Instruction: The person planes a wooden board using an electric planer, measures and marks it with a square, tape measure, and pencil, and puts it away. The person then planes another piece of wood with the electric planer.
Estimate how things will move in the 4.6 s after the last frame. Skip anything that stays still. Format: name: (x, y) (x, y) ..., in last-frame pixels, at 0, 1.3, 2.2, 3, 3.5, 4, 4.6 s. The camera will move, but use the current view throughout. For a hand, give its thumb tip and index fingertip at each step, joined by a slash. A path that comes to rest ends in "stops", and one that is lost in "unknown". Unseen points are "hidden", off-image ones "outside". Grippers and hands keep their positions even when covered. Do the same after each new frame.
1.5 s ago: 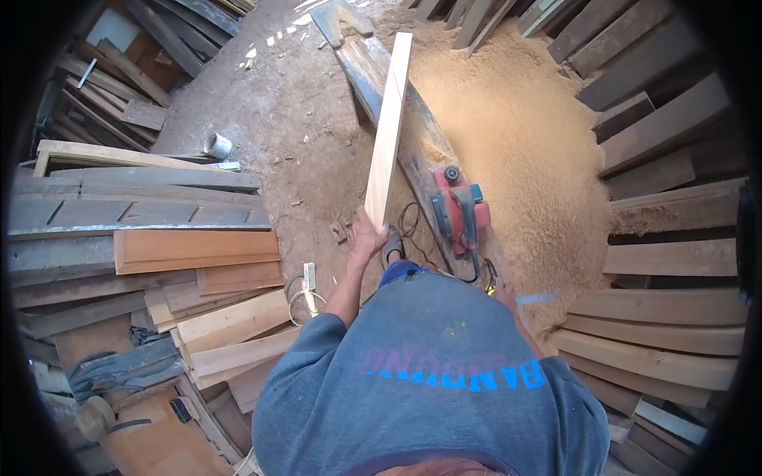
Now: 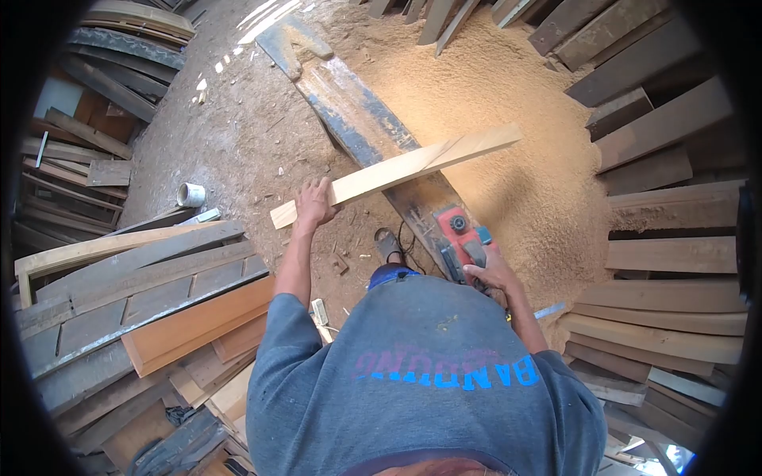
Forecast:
pale wooden board: (399, 170) (394, 128) (336, 126) (378, 162) (388, 162) (377, 152) (380, 151)
red electric planer: (466, 245) (463, 247) (465, 247) (483, 235) (453, 250) (424, 198) (433, 196)
left hand: (340, 208)/(328, 185) (336, 105)/(318, 112) (279, 172)/(307, 135) (390, 223)/(402, 219) (384, 225)/(393, 221) (386, 229)/(389, 224) (383, 225)/(387, 223)
right hand: (467, 269)/(477, 250) (453, 183)/(460, 190) (479, 262)/(484, 253) (487, 246)/(484, 246) (462, 265)/(461, 267) (423, 203)/(425, 214) (435, 200)/(435, 211)

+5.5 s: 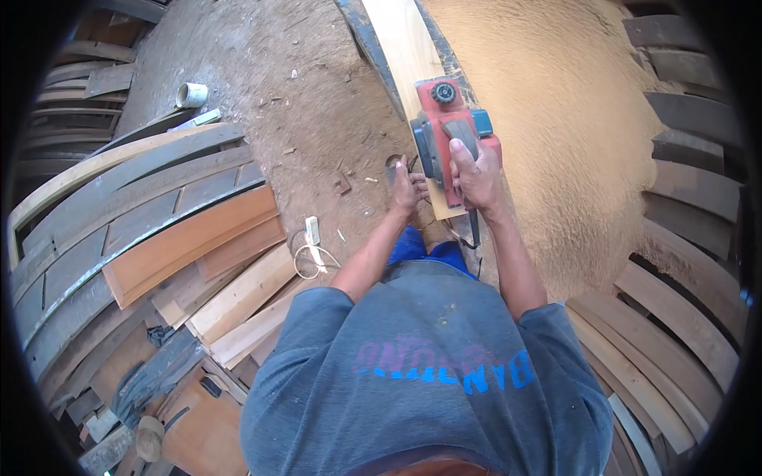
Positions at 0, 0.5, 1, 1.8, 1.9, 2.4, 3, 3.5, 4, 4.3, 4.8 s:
pale wooden board: (413, 65) (402, 47) (438, 151) (419, 80) (417, 74) (402, 39) (419, 70) (424, 91) (426, 107) (419, 95) (428, 87)
red electric planer: (455, 139) (439, 94) (422, 54) outside outside outside (499, 88) (520, 259) (503, 260) (495, 259) (494, 277)
left hand: (397, 161)/(403, 158) (389, 140)/(395, 137) (381, 95)/(385, 87) (400, 84)/(389, 78) (402, 85)/(389, 78) (408, 85)/(389, 78) (410, 82)/(391, 77) (446, 188)/(430, 177) (420, 207)/(399, 197) (421, 202)/(388, 184) (428, 192)/(400, 162)
right hand: (454, 141)/(452, 158) (437, 86)/(437, 107) (419, 40)/(414, 49) outside outside outside (514, 77)/(504, 89) (521, 258)/(513, 249) (498, 272)/(488, 269) (491, 263)/(490, 258) (541, 276)/(547, 264)

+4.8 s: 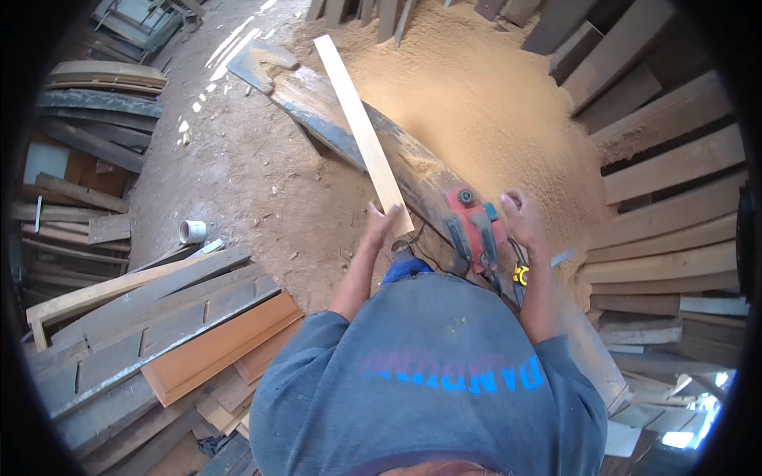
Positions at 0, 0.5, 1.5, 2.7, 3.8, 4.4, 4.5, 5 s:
pale wooden board: (364, 134) (351, 147) (355, 179) (341, 215) (331, 251) (332, 251) (332, 251) (329, 265)
metal try square: (561, 257) (561, 257) (578, 238) (318, 208) (309, 144) (313, 144) (313, 143) (339, 161)
left hand: (399, 205)/(373, 199) (356, 215)/(356, 205) (367, 241)/(381, 230) (356, 270)/(379, 270) (321, 323)/(338, 299) (323, 326)/(336, 296) (322, 324)/(336, 297) (308, 318)/(332, 297)
right hand: (503, 198)/(507, 194) (531, 297)/(537, 298) (574, 242)/(577, 241) (367, 200)/(360, 192) (349, 144)/(347, 136) (354, 146)/(353, 138) (354, 147)/(353, 140) (388, 185)/(384, 180)

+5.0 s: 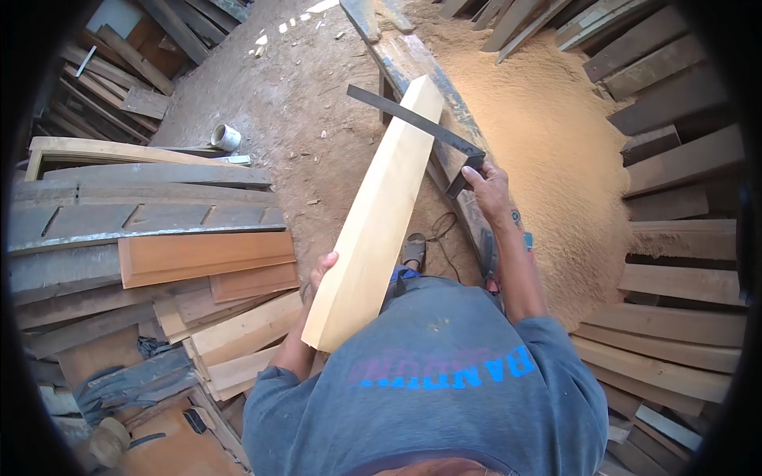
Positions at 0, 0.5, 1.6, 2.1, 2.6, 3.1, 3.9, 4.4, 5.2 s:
pale wooden board: (379, 214) (468, 250) (498, 275) (497, 270) (491, 282) (489, 275) (497, 261) (485, 272) (512, 333)
metal try square: (429, 126) (444, 282) (584, 229) (562, 297) (539, 324) (549, 311) (570, 310) (551, 332) (555, 331)
left hand: (334, 255)/(363, 247) (457, 288)/(472, 276) (475, 241)/(507, 231) (470, 259)/(498, 232) (479, 296)/(500, 272) (471, 283)/(504, 276) (462, 242)/(520, 243) (473, 284)/(494, 273) (499, 358)/(523, 337)
right hand: (466, 169)/(463, 163) (487, 276)/(483, 264) (585, 276)/(585, 272) (552, 293)/(537, 289) (521, 318)/(511, 298) (531, 295)/(517, 288) (558, 310)/(557, 311) (526, 348)/(531, 344) (534, 352)/(537, 347)

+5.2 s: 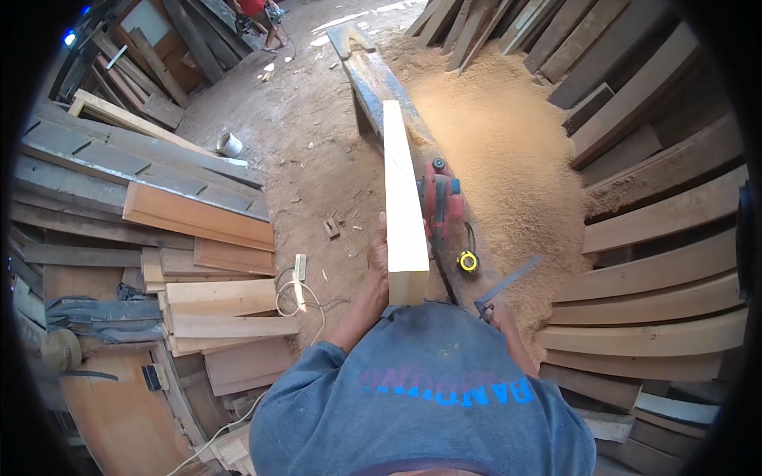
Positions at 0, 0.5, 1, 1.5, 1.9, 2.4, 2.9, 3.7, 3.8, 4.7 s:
pale wooden board: (404, 202) (446, 218) (456, 168) (374, 147) (429, 178) (463, 276) (478, 334) (503, 372) (505, 372) (516, 374)
dark pencil: hidden hidden hidden hidden hidden hidden (529, 457) (529, 457) (527, 455) (553, 415)
left hand: (392, 224)/(424, 218) (405, 216)/(462, 213) (378, 163)/(453, 151) (286, 219)/(307, 181) (361, 290)/(365, 267) (372, 279)/(374, 269) (417, 314)/(402, 300) (437, 368)/(428, 347) (432, 367)/(423, 342) (468, 375)/(461, 359)
right hand: (487, 311)/(492, 309) (430, 248)/(447, 227) (398, 217)/(409, 196) (361, 172)/(373, 157) (394, 191)/(405, 179) (502, 278)/(496, 271) (513, 346)/(500, 346) (522, 448)/(526, 451) (520, 446)/(522, 448) (548, 412)/(544, 416)

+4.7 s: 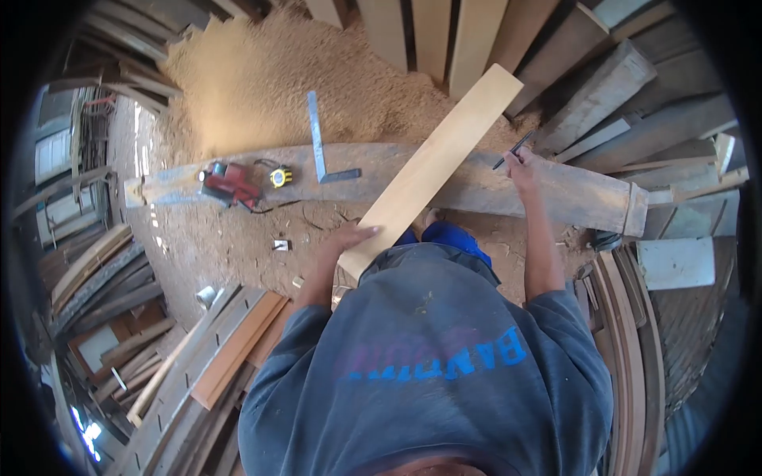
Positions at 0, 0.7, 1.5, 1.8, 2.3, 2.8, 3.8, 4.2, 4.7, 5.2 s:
pale wooden board: (426, 169) (418, 182) (413, 189) stops
yellow tape measure: (281, 177) (281, 177) (292, 193) (334, 251) (390, 274) (417, 286) stops
dark pencil: (512, 151) (351, 174) (278, 173) hidden hidden hidden hidden hidden hidden hidden
left hand: (380, 232)/(373, 223) (351, 258)/(348, 243) (319, 252)/(325, 248) (312, 242)/(321, 244) (345, 249)/(346, 250) (356, 237)/(356, 233) stops
right hand: (507, 153)/(509, 161) (358, 185)/(360, 176) (287, 206)/(290, 182) (326, 246)/(326, 252) (383, 285)/(385, 263) (407, 294)/(416, 276) (403, 297)/(413, 278) stops

